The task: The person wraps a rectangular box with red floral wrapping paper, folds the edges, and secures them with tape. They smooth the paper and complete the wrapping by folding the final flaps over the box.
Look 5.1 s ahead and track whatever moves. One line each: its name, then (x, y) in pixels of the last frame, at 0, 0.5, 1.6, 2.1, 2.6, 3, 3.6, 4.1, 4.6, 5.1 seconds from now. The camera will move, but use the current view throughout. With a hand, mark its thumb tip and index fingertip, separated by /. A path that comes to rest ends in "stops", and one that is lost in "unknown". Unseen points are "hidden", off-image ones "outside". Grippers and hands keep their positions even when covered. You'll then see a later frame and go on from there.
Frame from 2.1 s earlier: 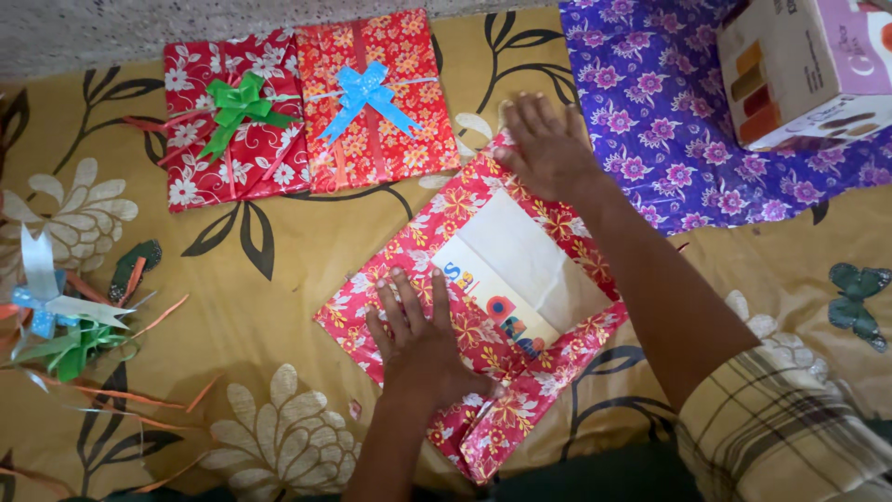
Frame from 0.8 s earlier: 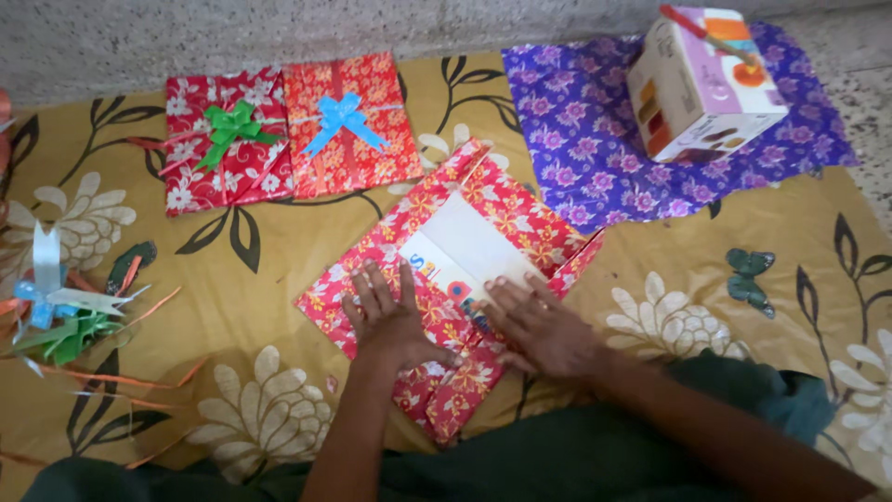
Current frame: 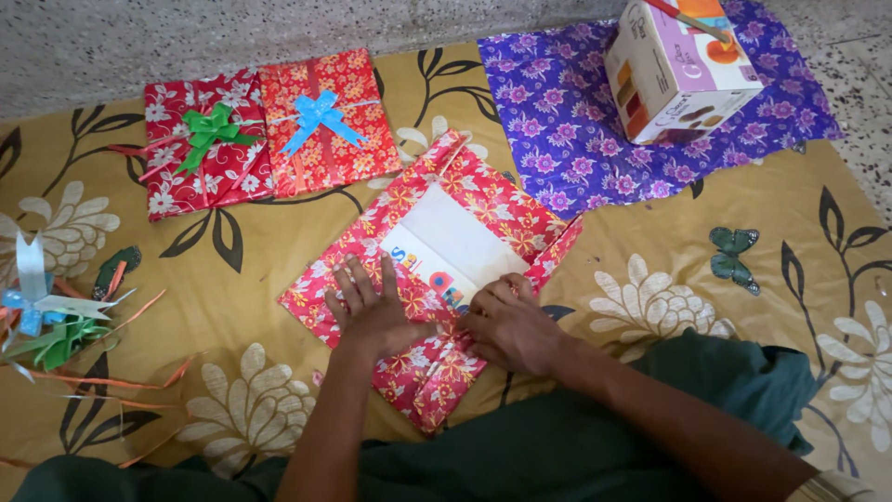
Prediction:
left hand: (441, 331)/(377, 256) (445, 336)/(379, 252) (448, 347)/(381, 249) (446, 345)/(396, 249) (446, 349)/(399, 252) stops
right hand: (474, 356)/(461, 328) (469, 344)/(463, 332) (463, 319)/(454, 268) (443, 350)/(422, 300) (438, 349)/(418, 300) (460, 301)/(453, 251) (553, 216)/(597, 187) (546, 256)/(557, 247) (534, 277)/(538, 253) (515, 291)/(545, 267)

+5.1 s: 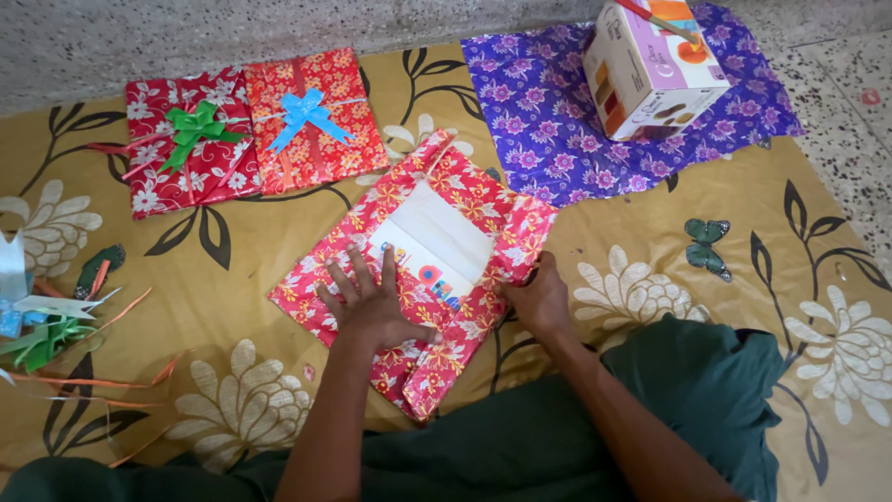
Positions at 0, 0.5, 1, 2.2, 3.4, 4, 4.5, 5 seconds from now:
red floral wrapping paper: (418, 273) (413, 276) (412, 276) (393, 284) (398, 297) stops
flat white box with colorful lettering: (415, 279) (415, 280) (414, 279) (414, 277) (390, 247) hidden hidden hidden
left hand: (437, 344)/(385, 246) (436, 343)/(384, 245) (436, 343)/(383, 245) (434, 345)/(382, 246) (320, 187)/(349, 201) (363, 162)/(357, 189) (316, 237)/(316, 243) (320, 248)/(315, 254)
right hand: (498, 284)/(526, 260) (488, 294)/(495, 277) (489, 299)/(500, 282) (478, 321)/(486, 298) (483, 341)/(483, 325) (476, 351)/(466, 336) (474, 361)/(458, 344) (469, 379)/(466, 366)

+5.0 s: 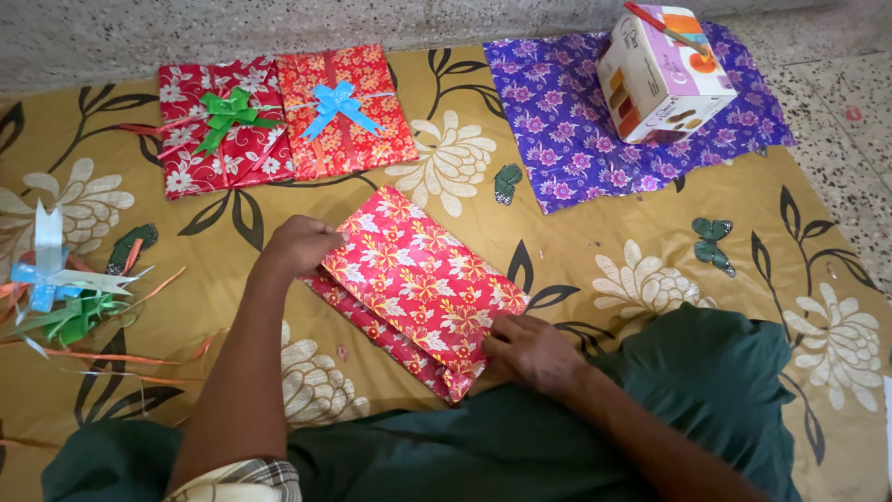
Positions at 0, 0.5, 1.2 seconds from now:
red floral wrapping paper: (415, 290) (415, 294) (429, 254)
left hand: (342, 240)/(335, 246) (327, 267)/(314, 261) (355, 305)/(354, 308)
right hand: (491, 364)/(489, 350) (482, 370)/(486, 347) (511, 244)/(521, 241)

